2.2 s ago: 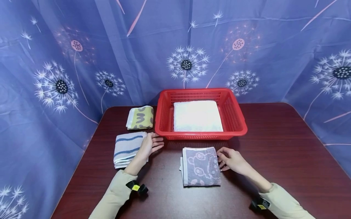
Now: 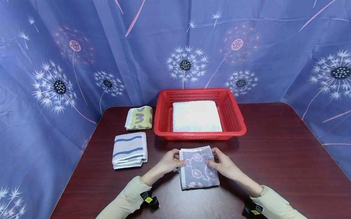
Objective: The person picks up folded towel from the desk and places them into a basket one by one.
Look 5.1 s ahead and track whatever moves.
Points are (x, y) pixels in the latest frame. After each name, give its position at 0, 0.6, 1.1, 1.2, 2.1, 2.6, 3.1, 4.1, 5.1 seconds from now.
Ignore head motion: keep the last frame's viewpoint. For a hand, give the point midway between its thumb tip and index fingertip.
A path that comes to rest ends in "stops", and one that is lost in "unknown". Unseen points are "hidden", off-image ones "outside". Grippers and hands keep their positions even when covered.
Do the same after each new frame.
purple patterned towel: (199, 167) (198, 167) (199, 165) (199, 165) (198, 162) (198, 163) (199, 163) (197, 160) (196, 152)
left hand: (186, 159) (187, 155) (186, 154) (187, 154) (188, 153) (188, 153) (187, 152) (186, 151) (182, 146)
right hand: (209, 159) (209, 156) (210, 154) (210, 154) (209, 151) (210, 149) (211, 148) (210, 147) (209, 143)

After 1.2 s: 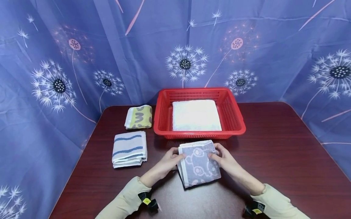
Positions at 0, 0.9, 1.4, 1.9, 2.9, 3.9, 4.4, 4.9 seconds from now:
purple patterned towel: (199, 164) (197, 161) (198, 162) (198, 162) (197, 159) (196, 151) (196, 147) (194, 141)
left hand: (186, 153) (187, 152) (188, 152) (186, 151) (186, 150) (181, 145) (180, 141) (179, 138)
right hand: (210, 153) (209, 150) (210, 148) (210, 147) (210, 146) (209, 142) (209, 139) (209, 136)

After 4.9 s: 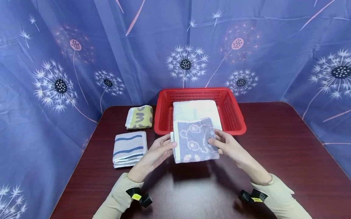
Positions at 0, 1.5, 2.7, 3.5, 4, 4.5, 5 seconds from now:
purple patterned towel: (195, 141) (194, 132) (195, 123) (194, 118) (194, 115) (195, 114) (196, 112)
left hand: (179, 138) (180, 133) (181, 126) (180, 119) (181, 117) (182, 116) (184, 115)
right hand: (209, 136) (209, 130) (211, 123) (211, 118) (211, 115) stops

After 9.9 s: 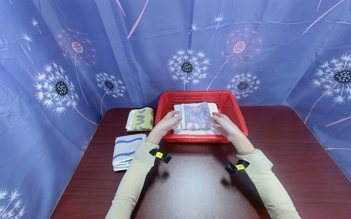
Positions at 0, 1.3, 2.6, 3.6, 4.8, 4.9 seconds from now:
left hand: (183, 115) (179, 119) (163, 114) (144, 120) (126, 128) (124, 129)
right hand: (214, 116) (227, 116) (245, 119) (240, 127) (239, 129) (239, 129)

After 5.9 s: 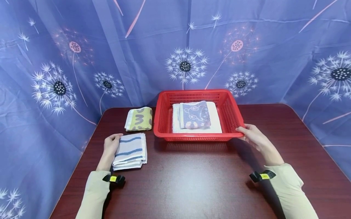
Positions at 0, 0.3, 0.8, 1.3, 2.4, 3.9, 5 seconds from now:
white towel with blue stripes: (130, 151) (131, 152) (132, 152) (133, 154) (135, 157) (138, 160) (142, 162)
left hand: (122, 136) (122, 136) (122, 137) (124, 138) (126, 141) (130, 143) (135, 144)

